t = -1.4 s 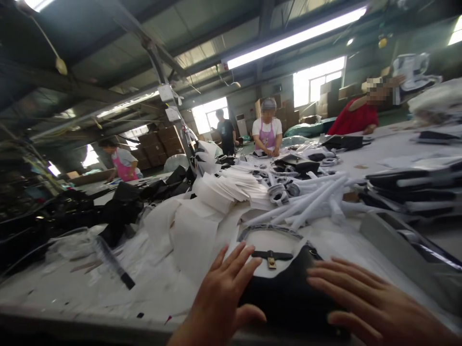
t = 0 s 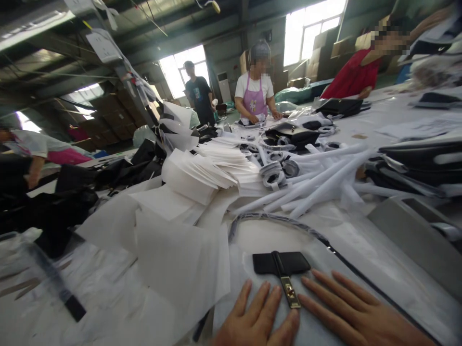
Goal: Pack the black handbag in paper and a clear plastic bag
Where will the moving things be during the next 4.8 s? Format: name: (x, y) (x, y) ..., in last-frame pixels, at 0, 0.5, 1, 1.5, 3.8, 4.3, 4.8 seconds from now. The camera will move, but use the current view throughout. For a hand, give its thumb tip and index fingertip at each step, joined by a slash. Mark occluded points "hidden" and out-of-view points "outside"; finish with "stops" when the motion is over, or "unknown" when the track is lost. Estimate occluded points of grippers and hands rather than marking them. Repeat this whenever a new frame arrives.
black handbag: (287, 288) (287, 288) (287, 288) (287, 288) (287, 288) (287, 288) (301, 299)
thin white wrapping paper sheet: (278, 293) (278, 293) (278, 293) (278, 293) (278, 293) (278, 293) (318, 301)
white foam tube: hidden hidden hidden hidden (335, 188) (351, 198) hidden
left hand: (287, 328)/(296, 314) (283, 337)/(301, 330) outside/(294, 322) (286, 333)/(291, 322) unknown
right hand: (345, 329)/(300, 298) (337, 342)/(303, 305) outside/(307, 304) outside/(304, 301) (324, 199)/(317, 194) (402, 220)/(381, 192) unknown

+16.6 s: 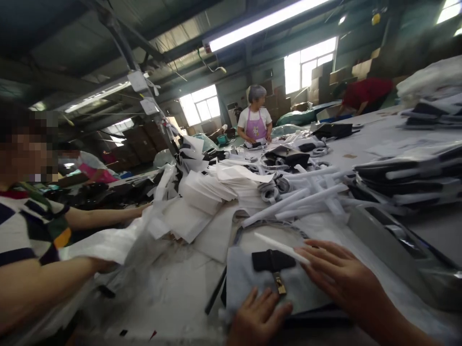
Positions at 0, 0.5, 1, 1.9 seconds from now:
folded white foam pad: (289, 252) (279, 282) (288, 263) (286, 259)
right hand: (307, 266)/(293, 256) (289, 296)/(272, 284) (286, 266)/(276, 271) (288, 263)/(252, 255)

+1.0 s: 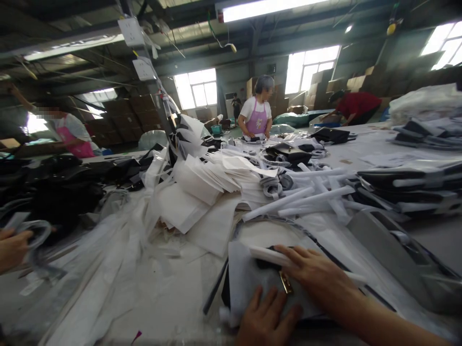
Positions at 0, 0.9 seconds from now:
folded white foam pad: (300, 263) (310, 262)
right hand: (297, 266)/(286, 271) (309, 265)/(269, 255)

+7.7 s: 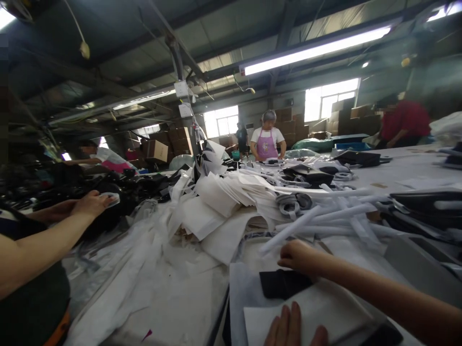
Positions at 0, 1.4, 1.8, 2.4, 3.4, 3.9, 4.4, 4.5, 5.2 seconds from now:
black handbag: (289, 296) (281, 312) (277, 312) (268, 304) (270, 298) stops
thin white wrapping paper sheet: (245, 296) (231, 293) (226, 285) (228, 289) stops
folded white foam pad: hidden (280, 314) (273, 305) (272, 324) (281, 325) (279, 324) (277, 323) (277, 323) (273, 327)
strip of clear tape: hidden hidden hidden hidden (320, 311) (285, 258) (286, 256) (293, 264) (309, 308)
right hand: (278, 261)/(285, 265) outside unknown

